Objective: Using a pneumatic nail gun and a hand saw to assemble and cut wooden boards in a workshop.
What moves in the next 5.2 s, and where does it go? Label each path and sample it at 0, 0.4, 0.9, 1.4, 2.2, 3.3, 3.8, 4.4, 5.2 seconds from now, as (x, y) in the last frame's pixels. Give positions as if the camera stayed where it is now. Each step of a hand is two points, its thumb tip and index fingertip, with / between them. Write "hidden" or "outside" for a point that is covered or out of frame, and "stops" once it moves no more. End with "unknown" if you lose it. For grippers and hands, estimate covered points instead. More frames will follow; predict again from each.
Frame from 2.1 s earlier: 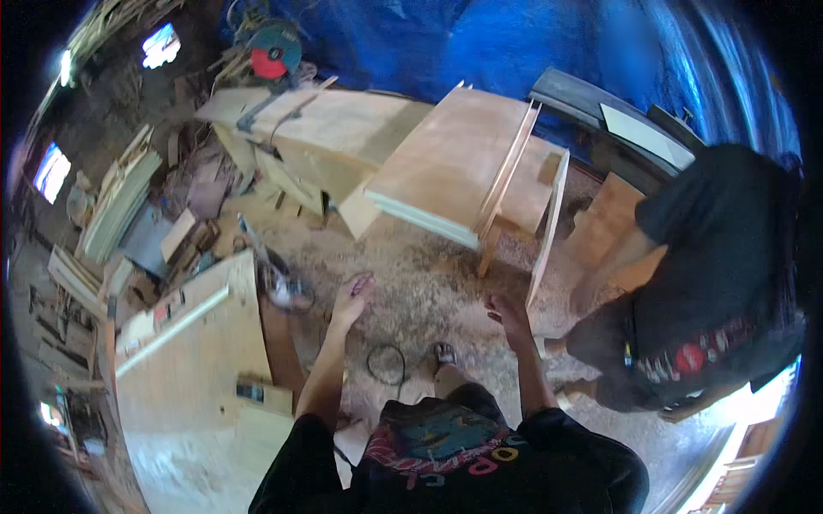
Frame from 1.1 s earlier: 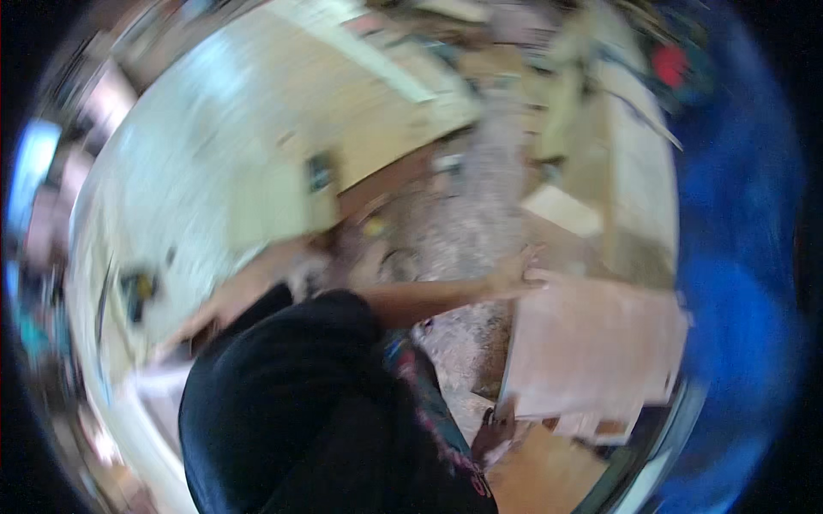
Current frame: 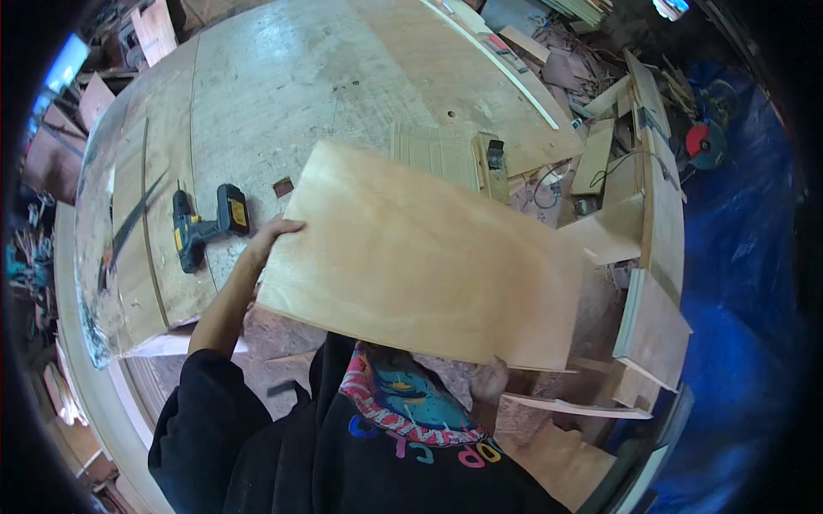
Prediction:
plywood panel with protruding edge strips: (424, 263) (406, 274) (372, 214) (350, 213) (354, 204) (408, 184) (408, 184) (402, 198) (413, 219)
hand saw with wooden handle: (123, 233) (123, 233) (123, 233) (123, 233) (145, 231) (258, 145) (562, 288) (524, 253) (505, 266)
left hand: (305, 224)/(320, 221) (298, 201)/(299, 202) (310, 134)/(303, 136) (256, 216)/(256, 197) (137, 231)/(130, 223) (189, 221)/(180, 197) (452, 327)/(465, 320) (500, 206)/(502, 198) (511, 209)/(495, 209)
right hand: (496, 357)/(492, 336) (432, 373)/(434, 362) (598, 385)/(596, 371) (346, 290)/(325, 286) (366, 288)/(358, 276) (413, 266)/(410, 260) (525, 331)/(552, 334) (483, 323)/(500, 323) (470, 324)/(490, 326)

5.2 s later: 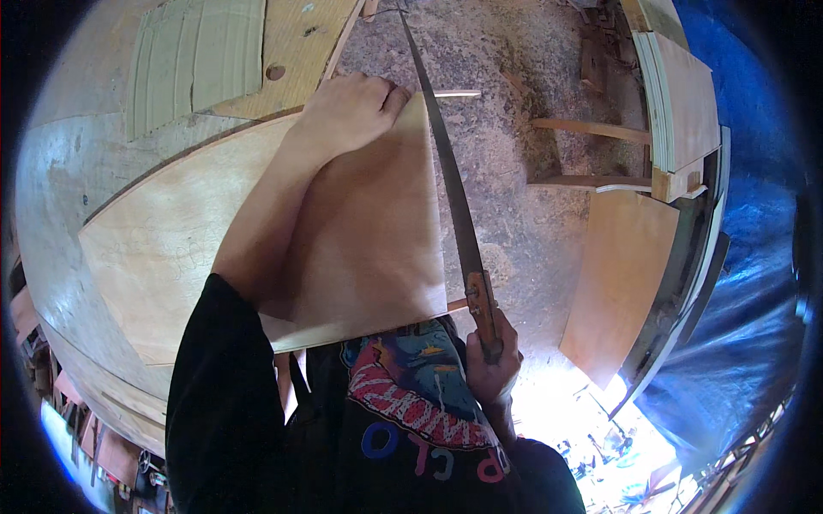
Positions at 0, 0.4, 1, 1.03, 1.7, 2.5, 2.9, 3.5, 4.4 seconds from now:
plywood panel with protruding edge strips: (289, 231) (295, 233) (286, 214) (290, 213) (285, 221) (242, 217) (262, 211) (261, 219) (266, 218)
hand saw with wooden handle: (468, 251) (468, 249) (510, 370) (504, 374) (470, 382) (466, 429) (490, 436) (502, 441) (418, 377)
left hand: (400, 90)/(376, 102) (393, 96)/(378, 96) (394, 77)/(366, 80) (396, 75)/(368, 77) (468, 217)/(456, 165) (410, 268)/(413, 225) (379, 274)/(407, 251) (377, 295)/(387, 264) (379, 119)/(335, 111)
right hand: (469, 336)/(495, 308) (472, 325)/(493, 299) (511, 445)/(520, 435) (505, 448)/(518, 433) (475, 424)/(495, 398) (467, 405)/(485, 380) (492, 419)/(508, 395) (476, 423)/(498, 402) (408, 431)/(429, 413)

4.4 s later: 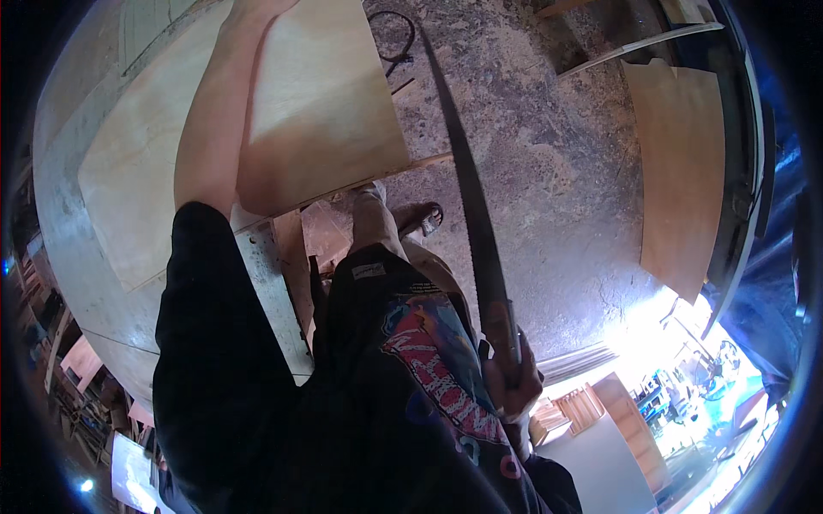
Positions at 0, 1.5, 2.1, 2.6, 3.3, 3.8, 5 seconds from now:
hand saw with wooden handle: (486, 263) (457, 279) (459, 288) (460, 289) (462, 294) (475, 283) (468, 296)
right hand: (487, 362)/(515, 327) (455, 366)/(480, 338) (458, 377)/(483, 348) (459, 376)/(484, 346) (460, 384)/(485, 354) (481, 381)/(505, 349) (468, 391)/(494, 358)

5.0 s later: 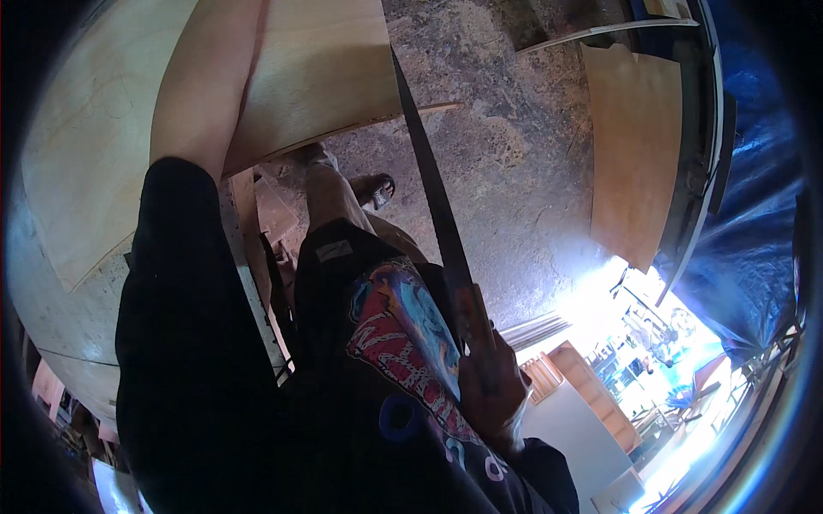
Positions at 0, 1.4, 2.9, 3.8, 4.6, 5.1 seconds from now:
hand saw with wooden handle: (453, 257) (450, 166) (505, 286) (459, 203) (453, 231) (471, 255)
right hand: (462, 360)/(487, 322) (472, 275)/(493, 225) (504, 411)/(520, 387) (472, 318)/(499, 273) (464, 335)/(491, 293) (483, 375)/(513, 329)

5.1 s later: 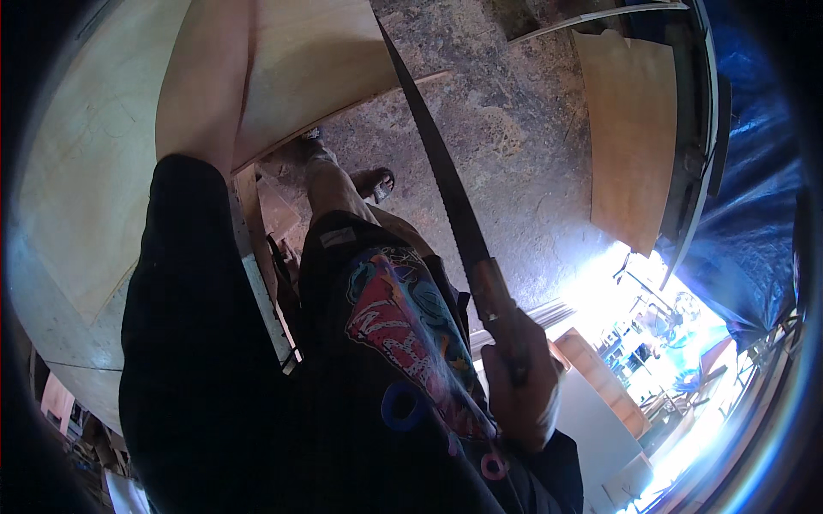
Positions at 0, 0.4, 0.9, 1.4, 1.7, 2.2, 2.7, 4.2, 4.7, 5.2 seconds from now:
plywood panel with protruding edge strips: (199, 87) (199, 87) (199, 87) (199, 87) (199, 87) (199, 87) (199, 87) (199, 87) (152, 92) (147, 114)
hand saw with wooden handle: (467, 238) (472, 242) (485, 228) (498, 226) (503, 223) (494, 216) (550, 177) (517, 129) (470, 155) (477, 204)
left hand: outside outside (344, 97)/(339, 26) (308, 92)/(338, 22) (339, 91)/(338, 16) (343, 89)/(336, 22) (320, 12)/outside (345, 126)/(366, 121) (326, 45)/(335, 31) (334, 46)/(336, 34)
right hand: (484, 354)/(511, 308) (495, 351)/(526, 302) (503, 315)/(527, 263) (522, 303)/(542, 253) (528, 299)/(543, 246) (518, 300)/(537, 251) (565, 298)/(585, 245) (567, 244)/(569, 180) (506, 266)/(533, 200) (506, 315)/(537, 251)

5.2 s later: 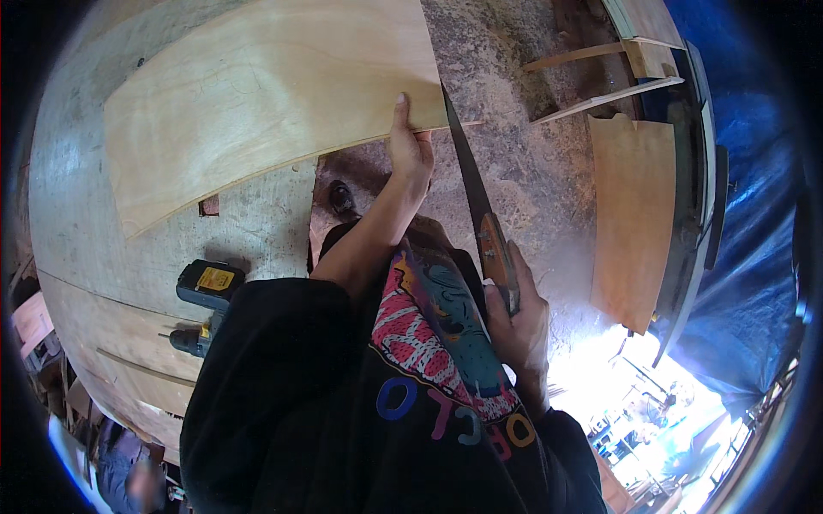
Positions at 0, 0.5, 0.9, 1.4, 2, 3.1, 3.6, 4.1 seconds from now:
plywood panel with protruding edge strips: (267, 93) (268, 84) (275, 91) (285, 87) (292, 91) (305, 86) (285, 90) (277, 103)
hand saw with wooden handle: (478, 203) (487, 207) (485, 211) (481, 218) (475, 206) (498, 218) (493, 222) (500, 228)
left hand: (400, 97)/(401, 89) (396, 91)/(399, 84) (387, 106)/(398, 96) (401, 124)/(408, 122) (406, 131)/(413, 131) (417, 119)/(423, 119) (401, 119)/(406, 120) (396, 119)/(401, 120)
right hand: (493, 288)/(518, 241) (504, 295)/(525, 247) (493, 291)/(513, 243) (486, 303)/(510, 260) (479, 272)/(500, 229) (507, 300)/(526, 257) (510, 314)/(524, 268) (512, 319)/(531, 270)

